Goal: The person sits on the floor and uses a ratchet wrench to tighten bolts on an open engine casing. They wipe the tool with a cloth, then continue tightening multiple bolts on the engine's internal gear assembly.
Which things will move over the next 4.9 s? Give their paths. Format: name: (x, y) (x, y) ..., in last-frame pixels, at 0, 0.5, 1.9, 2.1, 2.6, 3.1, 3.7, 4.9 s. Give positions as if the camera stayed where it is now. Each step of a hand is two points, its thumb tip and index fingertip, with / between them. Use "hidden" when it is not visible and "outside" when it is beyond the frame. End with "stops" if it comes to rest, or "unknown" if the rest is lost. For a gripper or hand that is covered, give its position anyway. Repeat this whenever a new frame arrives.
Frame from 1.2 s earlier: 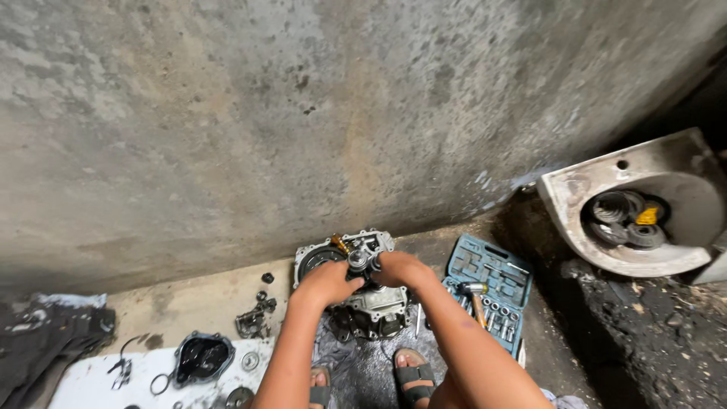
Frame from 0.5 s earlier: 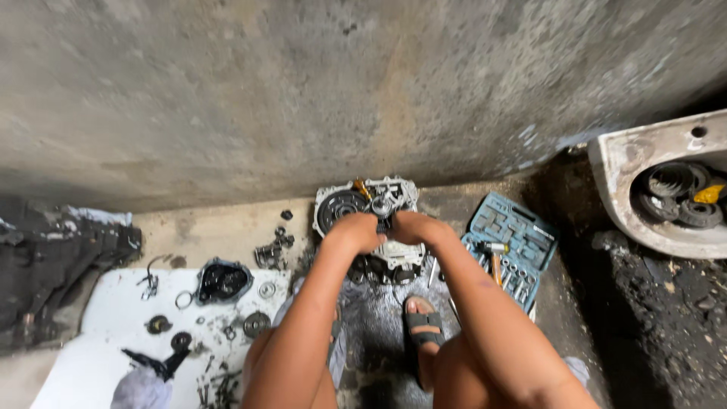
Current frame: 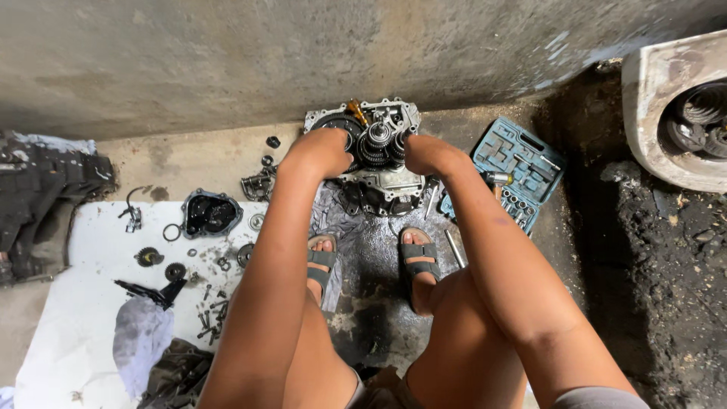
right hand: (418, 159)/(415, 160) (423, 145)/(426, 139) (436, 148)/(438, 148) (437, 148)/(438, 148) (433, 153)/(433, 153) (431, 151)/(430, 151) (426, 151)/(423, 151) (443, 150)/(416, 126)

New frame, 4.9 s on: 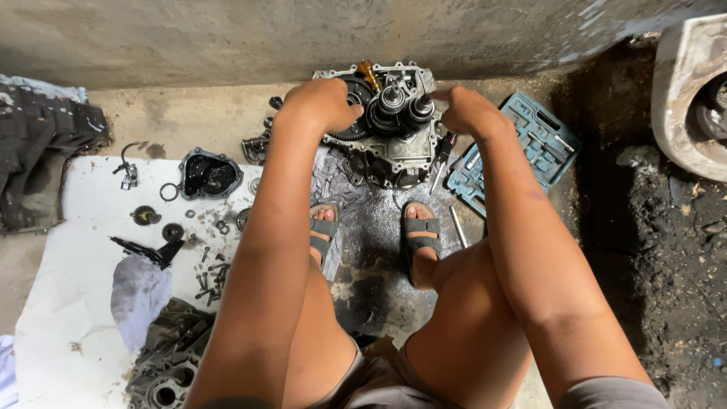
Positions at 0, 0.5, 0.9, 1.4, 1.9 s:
left hand: (359, 112)/(336, 108) (358, 113)/(336, 109) (360, 117)/(340, 108) (337, 117)/(342, 105) (356, 113)/(336, 106)

